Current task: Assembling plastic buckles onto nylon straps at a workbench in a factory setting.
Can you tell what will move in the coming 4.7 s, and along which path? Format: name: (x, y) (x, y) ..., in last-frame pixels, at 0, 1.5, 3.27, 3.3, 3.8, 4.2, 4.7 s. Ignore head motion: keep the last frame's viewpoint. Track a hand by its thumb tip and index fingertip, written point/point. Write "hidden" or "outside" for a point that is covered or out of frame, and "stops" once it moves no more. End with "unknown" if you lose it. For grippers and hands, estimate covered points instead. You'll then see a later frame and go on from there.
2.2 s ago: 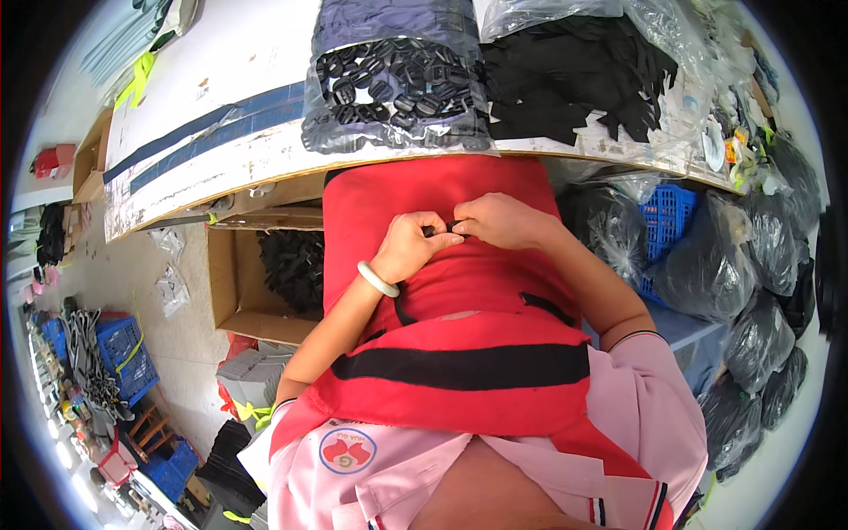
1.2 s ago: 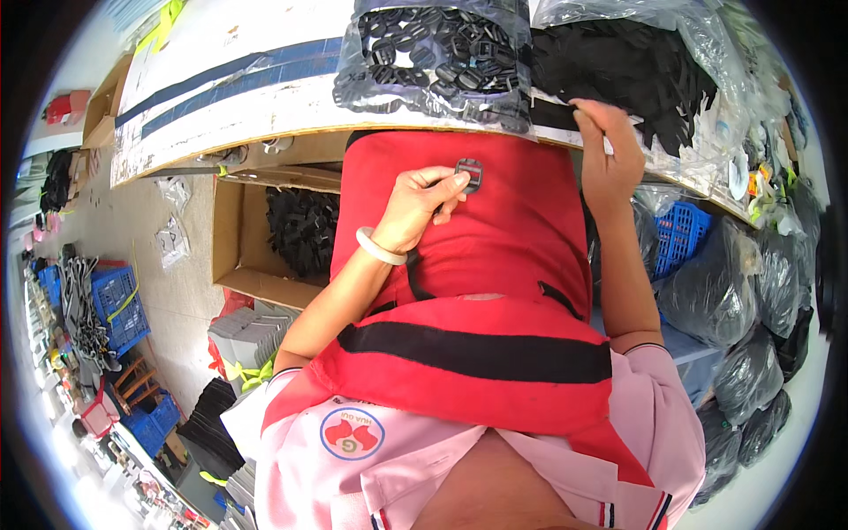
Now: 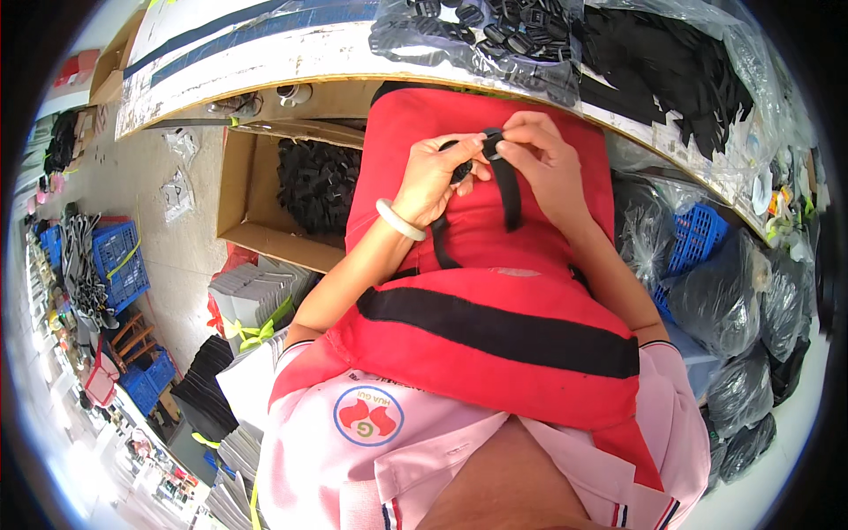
black nylon strap: (507, 188) (479, 160) hidden hidden hidden hidden hidden
black plastic buckle: (492, 144) (485, 175) hidden hidden hidden hidden hidden
black nylon strap: hidden hidden (488, 167) (486, 169) (499, 186) (486, 177) (471, 148)
left hand: (473, 137)/(486, 144) (473, 182)/(481, 171) (456, 160)/(449, 167) (454, 159)/(447, 165) (455, 162)/(457, 155) (452, 162)/(453, 148) (443, 143)/(453, 142)
right hand: (502, 144)/(499, 135) (497, 142)/(494, 135) (478, 147)/(472, 144) (476, 147)/(470, 145) (476, 147)/(473, 158) (474, 138)/(464, 143) (480, 141)/(476, 136)

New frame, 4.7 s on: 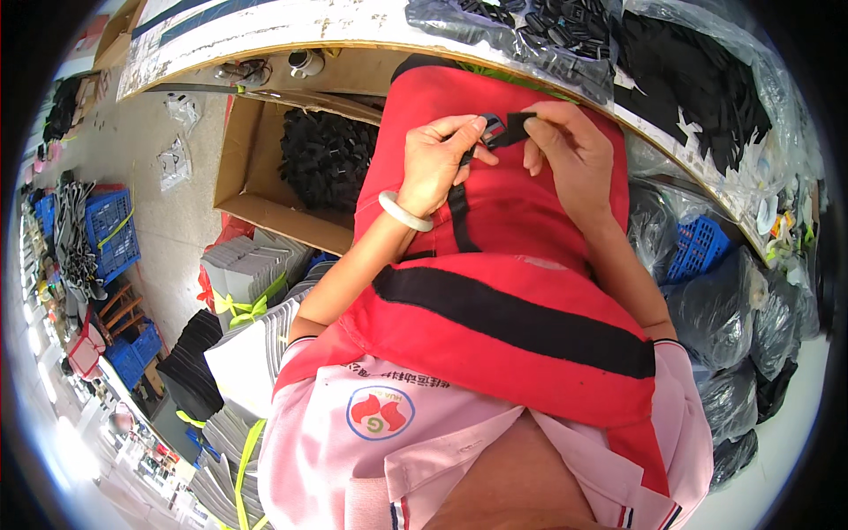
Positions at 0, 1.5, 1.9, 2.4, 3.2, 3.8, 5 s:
black nylon strap: (511, 131) (370, 157) hidden hidden hidden hidden hidden
black plastic buckle: (490, 129) (348, 167) hidden hidden hidden hidden hidden
black nylon strap: hidden (642, 105) (629, 99) (542, 151) (503, 171) (506, 172) (484, 149)
black plastic buckle: hidden hidden (362, 151) (469, 136) (459, 144) (471, 138) (486, 143)
left hand: (481, 122)/(490, 123) (319, 171)/(324, 157) (363, 153)/(369, 135) (465, 137)/(472, 132) (448, 144)/(473, 128) (455, 140)/(473, 144) (474, 154)/(480, 142)
right hand: (526, 125)/(520, 120) (540, 140)/(541, 128) (644, 102)/(648, 93) (534, 124)/(523, 114) (486, 142)/(482, 165) (488, 139)/(480, 131) (504, 136)/(496, 139)

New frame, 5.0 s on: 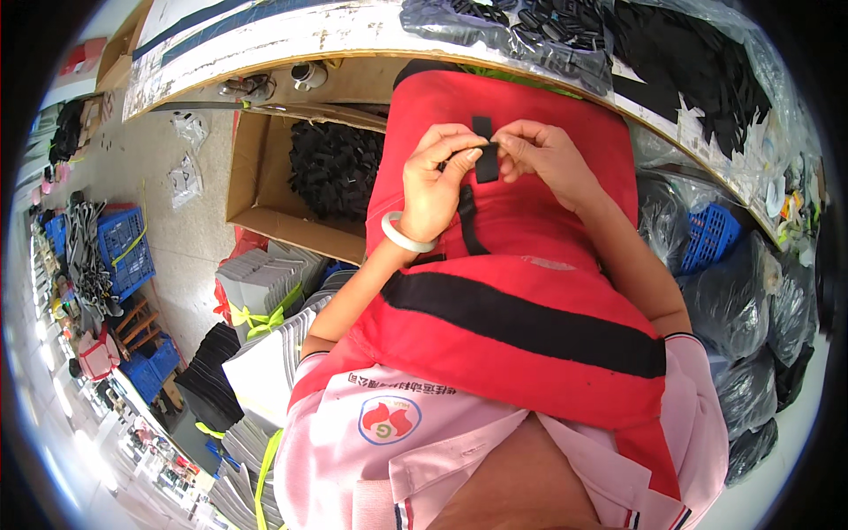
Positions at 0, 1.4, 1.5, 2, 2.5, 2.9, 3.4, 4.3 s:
black nylon strap: (645, 97) (637, 85) (629, 88) (640, 94) (523, 187) (529, 175) (522, 166) (497, 153)
black plastic buckle: hidden hidden (332, 180) (455, 132) (483, 133) (489, 135) (489, 143) (487, 128)
left hand: (477, 155)/(482, 143) (313, 191)/(308, 175) (339, 181)/(337, 162) (467, 139)/(460, 122) (482, 152)/(482, 142) (485, 153)/(486, 144) (487, 153)/(488, 145) (479, 136)/(482, 126)
right hand: (505, 135)/(497, 139) (624, 97)/(628, 83) (618, 101)/(624, 83) (663, 76)/(660, 64) (507, 147)/(506, 147) (508, 137)/(506, 148) (503, 131)/(491, 129) (506, 144)/(512, 152)

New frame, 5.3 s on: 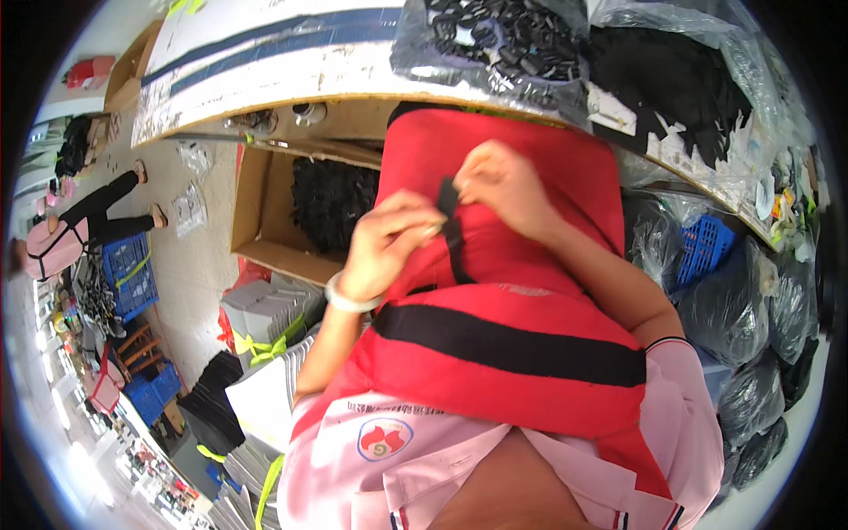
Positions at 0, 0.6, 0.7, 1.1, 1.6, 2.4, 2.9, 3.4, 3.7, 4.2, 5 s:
handful of black plastic buckles: hidden hidden hidden hidden hidden outside (494, 63) (481, 180) (473, 187) (475, 206) (473, 189)
black plastic buckle: hidden hidden hidden hidden hidden hidden hidden hidden hidden (521, 160) (512, 175)
left hand: (427, 234)/(437, 226) (485, 49)/(475, 25) (493, 23)/outside outside (510, 4)/outside outside (487, 29)/(515, 40) (476, 142)/(498, 151) (467, 149)/(493, 157) (492, 172)/(500, 174) (474, 154)/(494, 162)
right hand: (462, 186)/(464, 176) (465, 213)/(463, 212) (474, 209)/(472, 207) (497, 193)/(492, 194) (495, 182)/(490, 184) (499, 174)/(496, 175) (540, 128)/(538, 109) (511, 182)/(514, 168) (504, 182)/(501, 182) (527, 165)/(520, 173) (526, 165)/(519, 171)

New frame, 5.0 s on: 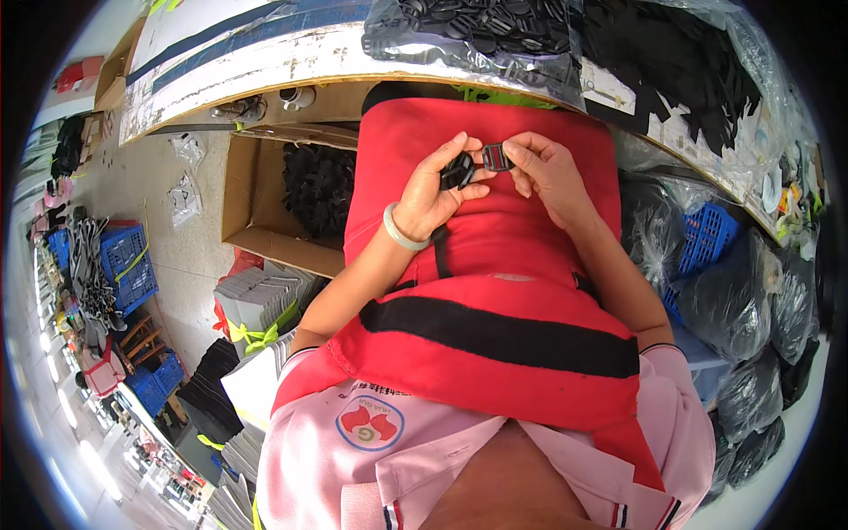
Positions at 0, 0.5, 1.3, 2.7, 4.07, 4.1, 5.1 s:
handful of black plastic buckles: (456, 172) (472, 171) (470, 160) (462, 160) (290, 216) (294, 215) (458, 188)
black nylon strap: (613, 118) (613, 118) (537, 204) (508, 170) hidden hidden hidden
left hand: (457, 136)/(478, 143) (491, 150)/(495, 154) (502, 162)/(500, 159) (493, 154)/(491, 146) (309, 195)/(307, 175) (316, 195)/(316, 173) (480, 181)/(490, 176)
right hand: (512, 146)/(504, 152) (515, 153)/(512, 156) (531, 174)/(525, 184) (517, 173)/(524, 188) (476, 175)/(466, 161) (470, 180)/(461, 166) (564, 154)/(561, 154)

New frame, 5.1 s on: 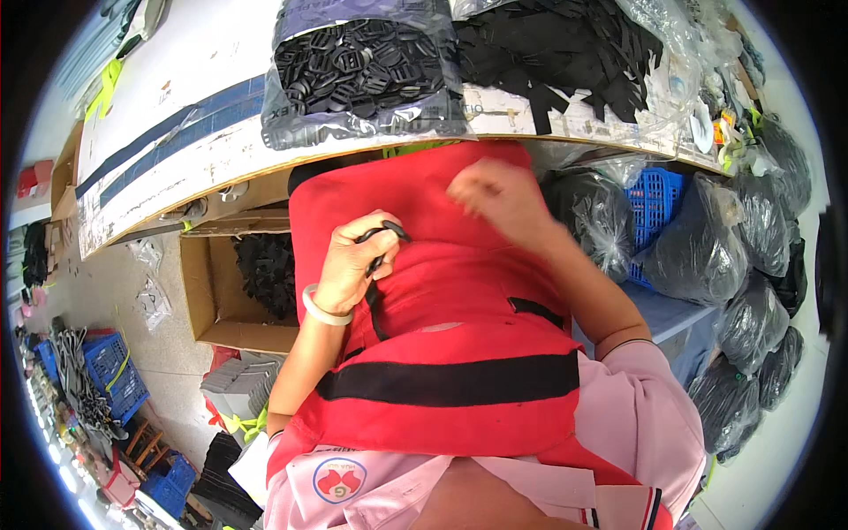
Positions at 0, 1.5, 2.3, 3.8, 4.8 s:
handful of black plastic buckles: (375, 252) hidden (369, 229) (368, 280) (372, 269)
black nylon strap: (539, 109) (417, 229) (414, 227) (405, 233) (397, 245)
black plastic buckle: (395, 231) (407, 214) (400, 204) (408, 264) (401, 282)
left hand: (394, 239)/(402, 231) (392, 212)/(395, 202) (395, 214)/(393, 202) (401, 269)/(401, 260) (403, 264)/(403, 252)
right hand: (467, 186)/(465, 187) (417, 210)/(412, 214) (418, 227)/(433, 238) (418, 211)/(416, 200) (403, 231)/(408, 229)

